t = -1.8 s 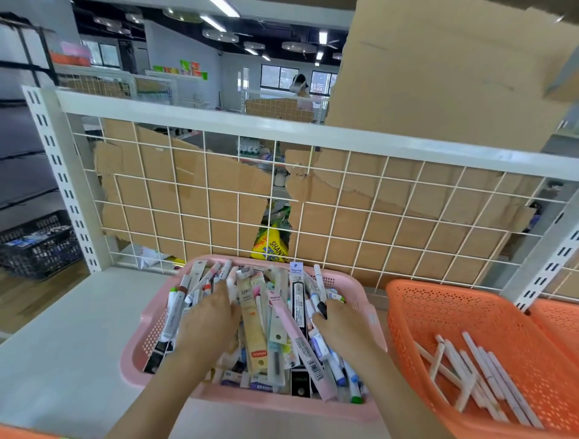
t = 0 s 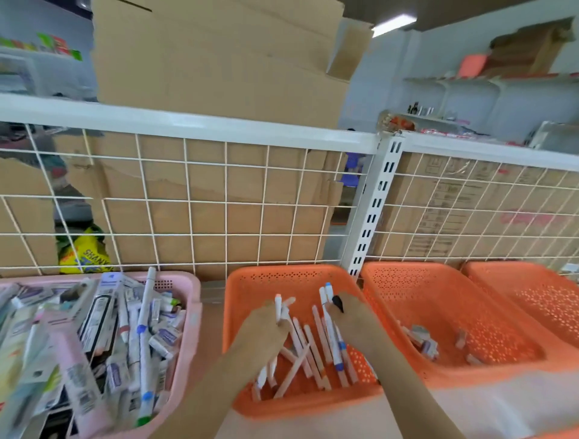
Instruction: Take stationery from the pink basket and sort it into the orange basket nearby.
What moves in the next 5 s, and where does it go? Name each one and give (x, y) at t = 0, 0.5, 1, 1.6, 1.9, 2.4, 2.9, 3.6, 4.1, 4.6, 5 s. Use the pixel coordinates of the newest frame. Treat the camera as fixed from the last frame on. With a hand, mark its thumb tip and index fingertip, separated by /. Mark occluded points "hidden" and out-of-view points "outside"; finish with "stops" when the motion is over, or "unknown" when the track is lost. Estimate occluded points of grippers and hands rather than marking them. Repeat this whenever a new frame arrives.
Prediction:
bunch of white markers with blue and black caps: (333, 326) (316, 338) stops
pink and black pen refill packs: (77, 371) (77, 371) (77, 371) (77, 371) (99, 358) (90, 349) (98, 349) (115, 337) (131, 323) (140, 331) (154, 329)
yellow and grey stationery packs: (16, 348) (16, 348) (16, 348) (16, 348) (16, 348) (16, 348) (16, 348) (17, 374) (27, 347) (42, 336) outside
left hand: (284, 310)/(286, 308) (282, 325)/(284, 288) (89, 357)/(103, 326) outside outside outside (47, 327)/(37, 297) (26, 335)/(19, 326) (34, 304)/(12, 282) (58, 317)/(44, 317) (9, 311)/(5, 319)

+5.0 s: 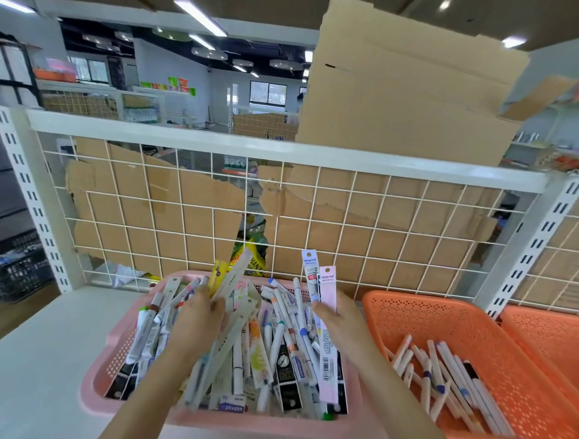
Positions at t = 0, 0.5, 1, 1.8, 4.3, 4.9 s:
pink and black pen refill packs: (327, 335) (395, 351) outside outside outside hidden
yellow and grey stationery packs: (212, 312) (197, 290) (268, 309) outside outside hidden
left hand: (215, 298)/(215, 304) (208, 280)/(207, 288) (271, 290)/(271, 304) outside outside/(556, 422) outside
right hand: (312, 301)/(307, 294) (384, 305)/(380, 294) outside outside outside outside

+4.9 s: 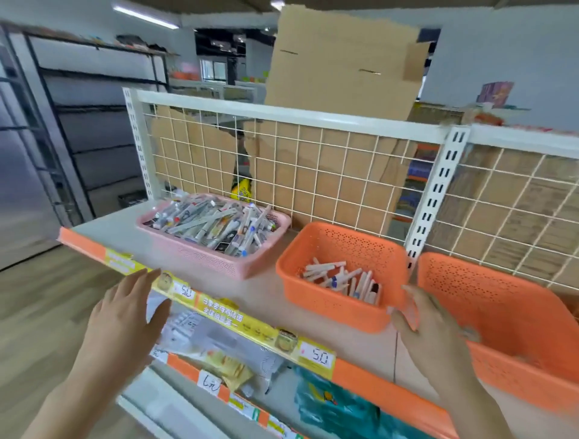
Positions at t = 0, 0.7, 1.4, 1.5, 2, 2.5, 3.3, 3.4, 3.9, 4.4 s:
ruler and pink-topped stationery packs: (210, 218) (210, 218) (197, 219) (198, 219) (216, 222) (234, 217) (262, 220) (264, 221) (276, 218) (316, 260)
bunch of slim grey stationery packs: hidden hidden (194, 208) (194, 208) (194, 208) (195, 201) (202, 204) (201, 202) (185, 192) (203, 186)
left hand: (161, 306)/(157, 275) (149, 250)/(145, 230) (178, 209)/(187, 200) (179, 204)/(190, 198) (188, 203)/(197, 189) (194, 202)/(203, 193) (197, 210)/(201, 209) (200, 207)/(202, 203) (182, 196)/(186, 178) (195, 194)/(208, 184)
right hand: (392, 311)/(399, 287) (275, 231)/(278, 218) (219, 212)/(222, 223) (213, 212)/(218, 220) (219, 211)/(223, 210) (234, 206)/(233, 206) (256, 209)/(264, 208) (259, 207)/(266, 208) (273, 204)/(282, 201) (313, 249)/(331, 246)

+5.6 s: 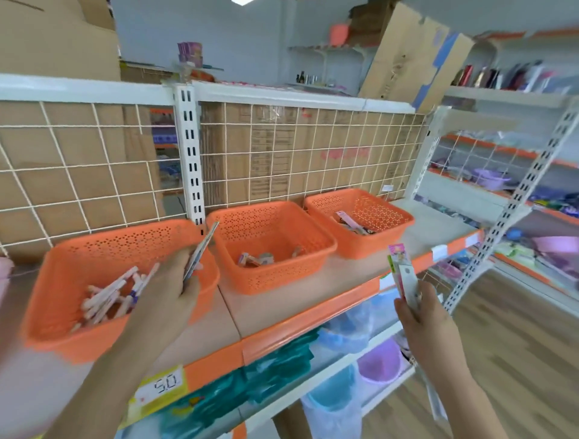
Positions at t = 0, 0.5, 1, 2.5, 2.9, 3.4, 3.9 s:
ruler and pink-topped stationery packs: (414, 317) (429, 261) (405, 217) (361, 221) (361, 221) hidden hidden
bunch of slim grey stationery packs: (198, 255) (277, 202) (300, 183) (349, 225) (349, 225) hidden hidden
left hand: (192, 272)/(202, 245) (275, 210)/(280, 205) (305, 188)/(305, 197) (202, 278)/(193, 243) (69, 374)/(53, 346) outside outside
right hand: (397, 301)/(408, 295) (415, 245)/(427, 240) (398, 203)/(404, 201) (374, 236)/(376, 222) (309, 264)/(306, 246) (176, 250)/(172, 232) (77, 260)/(72, 238)

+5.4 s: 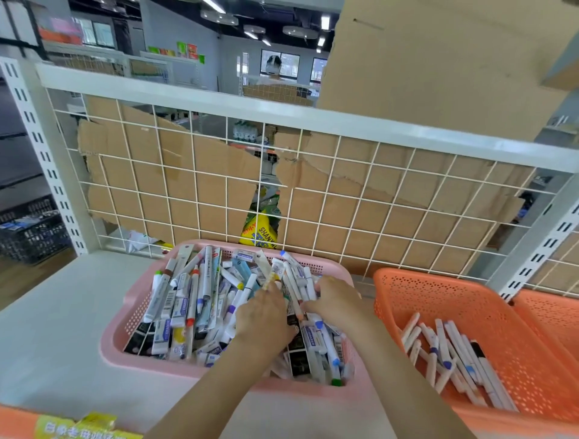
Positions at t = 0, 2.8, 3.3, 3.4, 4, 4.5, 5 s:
pair of white markers: (270, 303) (436, 349) (436, 349) (436, 349) (436, 349) (436, 349) hidden
white markers with blue bands: (315, 308) (465, 353) (465, 353) (465, 353) hidden hidden hidden
bunch of white markers with red caps: (194, 294) (194, 294) (194, 294) (194, 294) (200, 281) (207, 281) (208, 267)
bunch of white markers with blue caps: hidden hidden (296, 266) (296, 266) (291, 264) (283, 264) (283, 261)
left hand: (291, 318)/(272, 287) (307, 303)/(297, 269) (212, 291)/(208, 260) (206, 285)/(199, 262) (218, 260)/(201, 246) (218, 258)/(204, 242) (209, 250)/(206, 253)
right hand: (307, 303)/(312, 306) (459, 305)/(465, 274) (326, 278)/(331, 255) (310, 271)/(313, 252) (282, 264)/(294, 270) (283, 272)/(286, 258) (281, 267)/(280, 250)

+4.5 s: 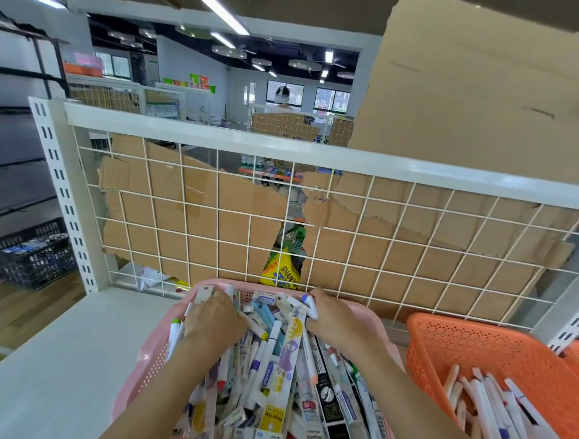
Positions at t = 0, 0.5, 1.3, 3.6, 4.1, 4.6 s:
bunch of white markers with red caps: (228, 330) (227, 313) (224, 289) (466, 407) stops
bunch of white markers with blue caps: (308, 308) (307, 304) (321, 274) (529, 413) stops
left hand: (238, 302)/(224, 283) (229, 293)/(225, 295) (219, 272)/(223, 252) (436, 357)/(421, 321) (276, 379)/(276, 342) (234, 351)/(234, 325)
right hand: (309, 318)/(311, 301) (306, 312)/(303, 292) (308, 279)/(317, 269) unknown

